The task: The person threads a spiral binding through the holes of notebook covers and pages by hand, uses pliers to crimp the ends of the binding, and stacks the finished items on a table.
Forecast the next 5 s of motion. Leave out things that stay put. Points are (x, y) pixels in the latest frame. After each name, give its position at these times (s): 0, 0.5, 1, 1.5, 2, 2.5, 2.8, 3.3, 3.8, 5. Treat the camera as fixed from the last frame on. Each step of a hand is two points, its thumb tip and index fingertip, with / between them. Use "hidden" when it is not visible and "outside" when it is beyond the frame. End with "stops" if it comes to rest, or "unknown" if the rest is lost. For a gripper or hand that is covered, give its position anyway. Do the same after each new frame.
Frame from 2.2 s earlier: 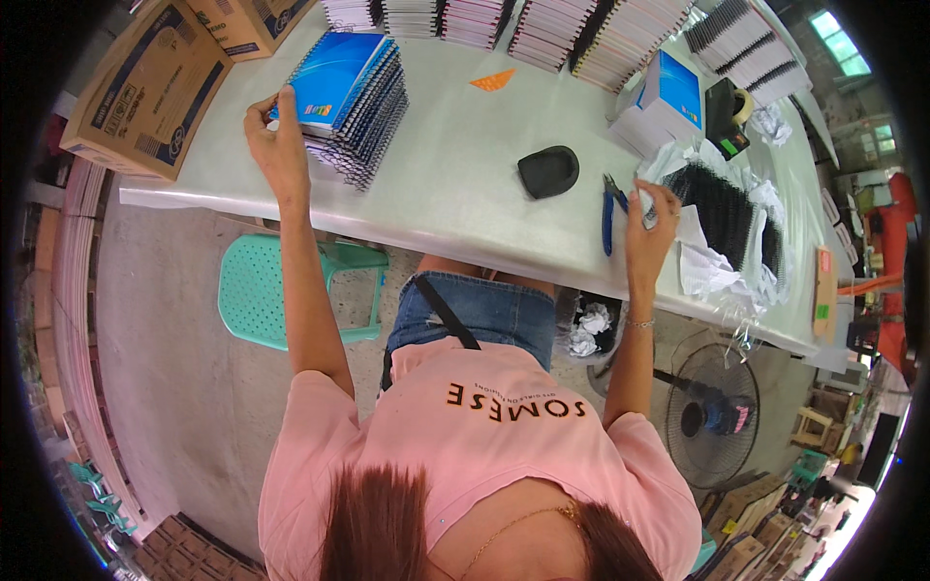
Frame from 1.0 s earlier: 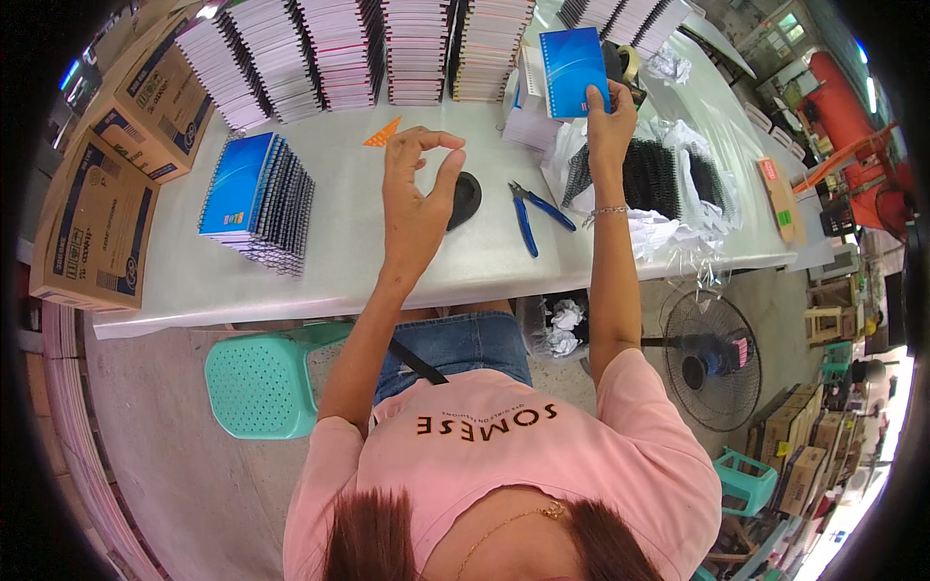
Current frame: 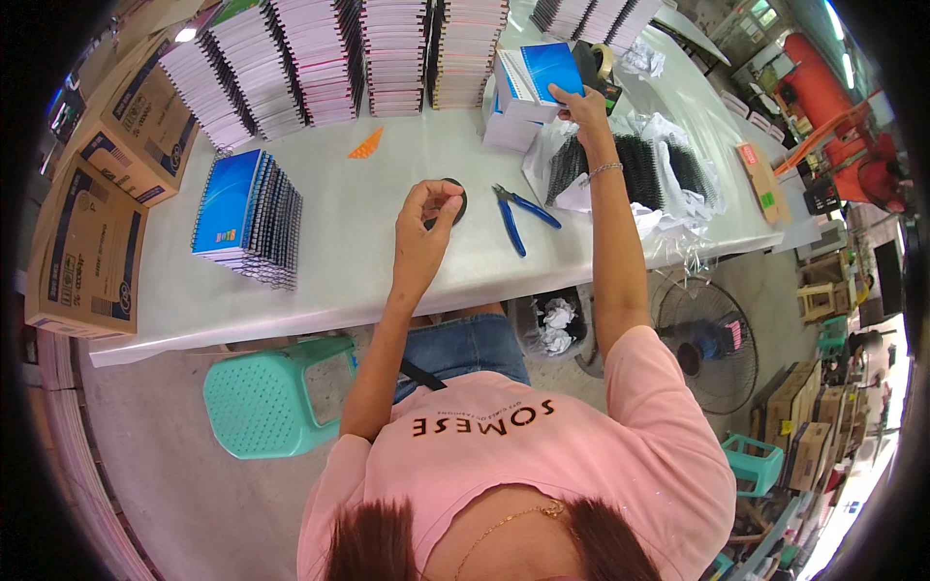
blue notebook: (551, 73) (521, 117) (408, 238) (408, 254) (408, 246) (396, 245) stops
black spiral binding coil: hidden hidden hidden hidden hidden (697, 142) (666, 177) (471, 228) (468, 230) hidden
left hand: (455, 200)/(456, 194) (492, 143)/(475, 118) (389, 238)/(402, 215) (396, 265)/(403, 240) (457, 240)/(413, 234) (447, 242)/(409, 230) (440, 247)/(407, 235) (441, 244)/(413, 231) (440, 248)/(414, 232) (424, 242)/(370, 219)
right hand: (547, 85)/(557, 91) (526, 153)/(533, 145) (675, 165)/(685, 161) (674, 166)/(679, 157) (678, 169)/(677, 160) (698, 156)/(700, 144) (669, 144)/(667, 123) (468, 237)/(465, 219) (452, 240)/(452, 221) (446, 237)/(443, 232)

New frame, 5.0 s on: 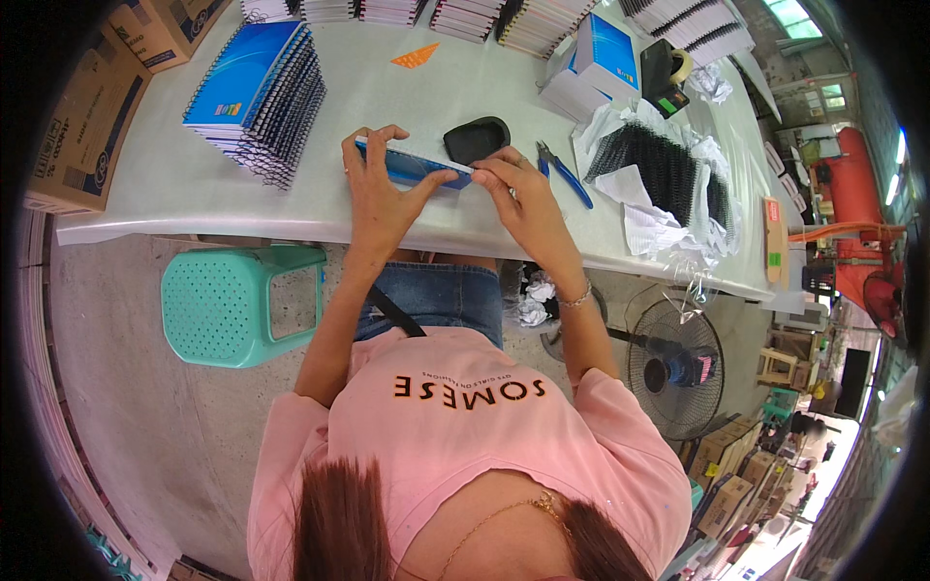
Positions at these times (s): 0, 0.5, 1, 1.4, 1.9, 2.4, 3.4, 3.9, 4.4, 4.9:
blue-handled pliers: (558, 168) (558, 168) (558, 168) (558, 168) (558, 168) (558, 168) (558, 168) (558, 168) (558, 172) (444, 218)
black rubber pad: (477, 139) (480, 140) (487, 172) (489, 164) (489, 165) (479, 179) (462, 172) (481, 135) (488, 132) (488, 132)
blue notebook: (414, 166) (415, 172) (421, 170) (428, 175) (424, 176) (426, 178) (437, 188) (451, 183) (458, 172) (467, 172)
black spiral binding coil: hidden (504, 203) (501, 216) (513, 216) (488, 206) (494, 226) (472, 211) (469, 182) (471, 152) (475, 154)
left hand: (449, 175)/(399, 132) (444, 184)/(397, 141) (448, 189)/(402, 142) (448, 190)/(399, 128) (452, 195)/(391, 117) (450, 201)/(400, 122) (458, 214)/(415, 131) (460, 190)/(417, 129) (423, 158)/(414, 147) (432, 177)/(431, 156)
right hand: (479, 177)/(476, 170) (494, 160)/(494, 148) (509, 206)/(507, 191) (502, 189)/(499, 173) (509, 197)/(503, 183) (493, 213)/(492, 187) (479, 201)/(476, 184) (482, 153)/(488, 128) (544, 183)/(570, 156) (438, 242)/(448, 193)

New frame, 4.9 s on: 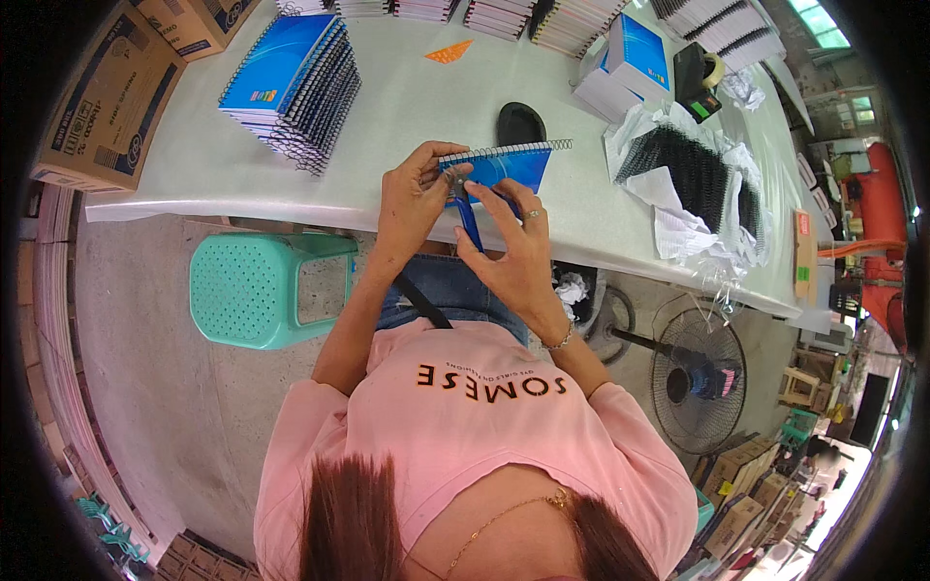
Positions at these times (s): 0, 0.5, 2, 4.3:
blue-handled pliers: (471, 208) (462, 211) (577, 158) (588, 170)
blue notebook: (497, 167) (493, 164) (256, 14) (284, 49)
left hand: (462, 170)/(462, 150) (452, 175)/(457, 151) outside (512, 163)/(525, 157)
right hand: (466, 234)/(477, 186) (457, 240)/(468, 192) (571, 169)/(583, 152) (645, 65)/(646, 69)

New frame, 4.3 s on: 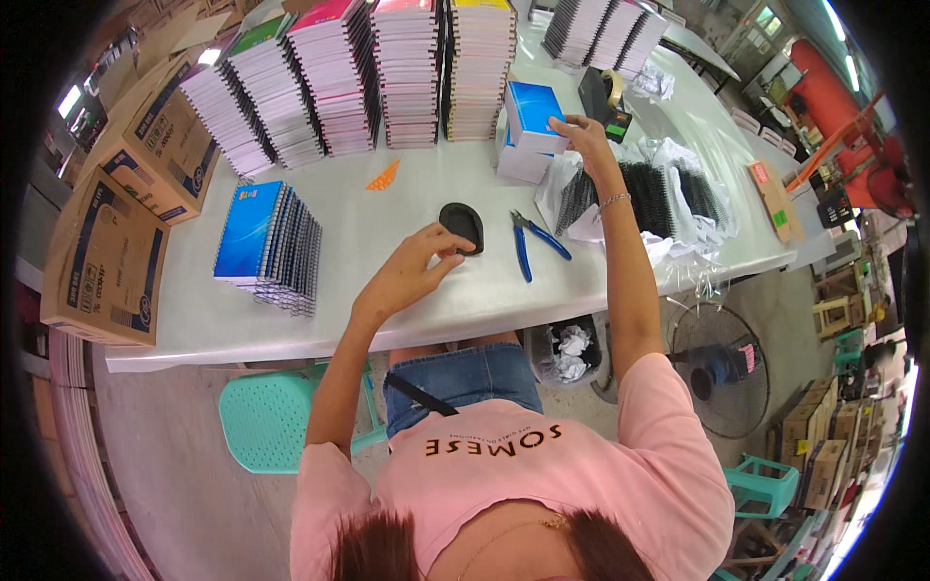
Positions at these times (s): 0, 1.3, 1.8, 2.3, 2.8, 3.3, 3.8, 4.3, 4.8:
blue notebook: (536, 109) (541, 109) (561, 99) (490, 203) (396, 272) (402, 274) (403, 270) (407, 263) (407, 264)
black spiral binding coil: hidden hidden hidden hidden hidden (701, 181) (580, 200) (502, 264) (500, 263)
left hand: (459, 260)/(470, 250) (472, 239)/(480, 218) (499, 182)/(486, 143) (477, 199)/(470, 176) (380, 281)/(396, 248) (417, 279)/(395, 252) (419, 261)/(394, 251) (425, 261)/(408, 250) (425, 262)/(410, 253)
right hand: (548, 118)/(553, 119) (551, 119)/(555, 117) (560, 132)/(573, 127) (576, 194)/(580, 184) (671, 189)/(680, 185) (688, 177)/(690, 173) (584, 193)/(578, 179) (444, 263)/(438, 252) (440, 263)/(434, 258)

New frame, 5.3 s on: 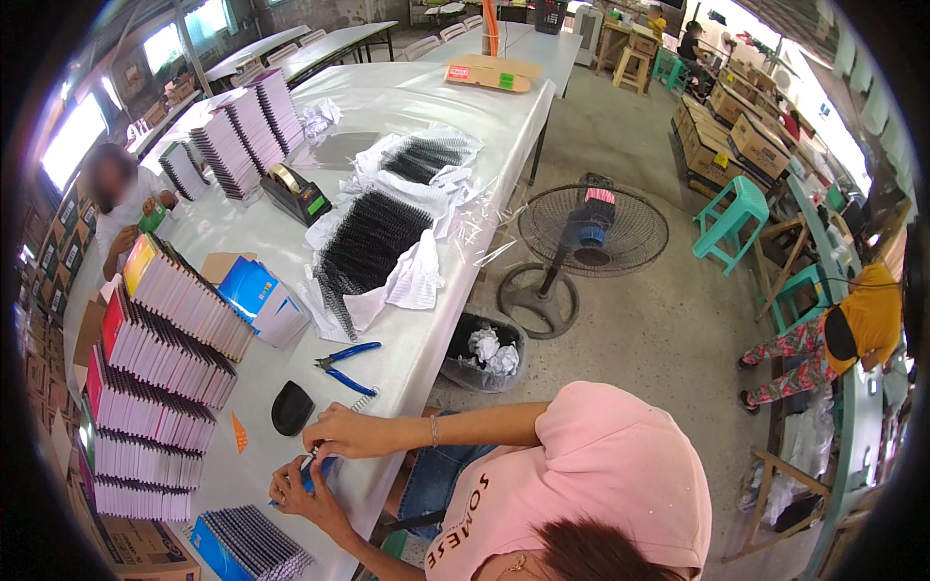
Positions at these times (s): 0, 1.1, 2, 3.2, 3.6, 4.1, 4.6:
black rubber pad: (292, 408) (292, 408) (284, 410) (314, 430) (327, 437) (329, 433) (323, 469)
black spiral binding coil: (349, 411) (350, 413) (318, 448) (363, 427) (358, 439) (357, 439) (362, 455)
left hand: (314, 462)/(304, 462) (309, 460)/(293, 455) (307, 473)/(281, 486) (339, 465)/(297, 479) (340, 464)/(296, 476) (342, 466)/(279, 476) (345, 469)/(287, 470)
right hand: (321, 460)/(316, 453) (310, 461)/(306, 449) (303, 441)/(296, 428) (346, 428)/(331, 419) (347, 432)/(338, 417) (353, 440)/(339, 428) (358, 463)/(336, 455)

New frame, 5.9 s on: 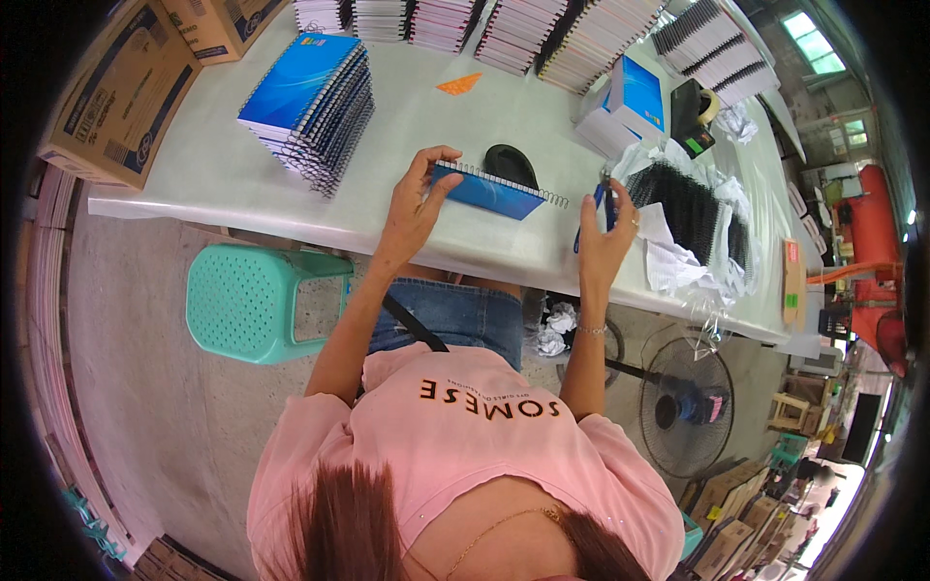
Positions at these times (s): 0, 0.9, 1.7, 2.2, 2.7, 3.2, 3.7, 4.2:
blue-handled pliers: (603, 202) (456, 232) (586, 196) (586, 205) stops
blue notebook: (487, 192) (487, 196) (302, 48) (305, 73) (296, 79) stops
black spiral binding coil: (501, 182) (495, 180) (273, 19) (277, 59) (270, 66) stops
left hand: (459, 176)/(456, 157) (437, 198)/(448, 181) (252, 57)/(243, 50) (258, 90)/(253, 94) (265, 95)/(249, 93) (504, 211)/(510, 192) (528, 197)/(539, 165) (516, 192)/(528, 179)
right hand: (585, 203)/(613, 184) (446, 255)/(458, 215) (577, 196)/(583, 181) (647, 159)/(651, 149) (652, 105)/(649, 111) (646, 104)/(644, 114) (650, 111)/(648, 117) (646, 105)/(647, 113)

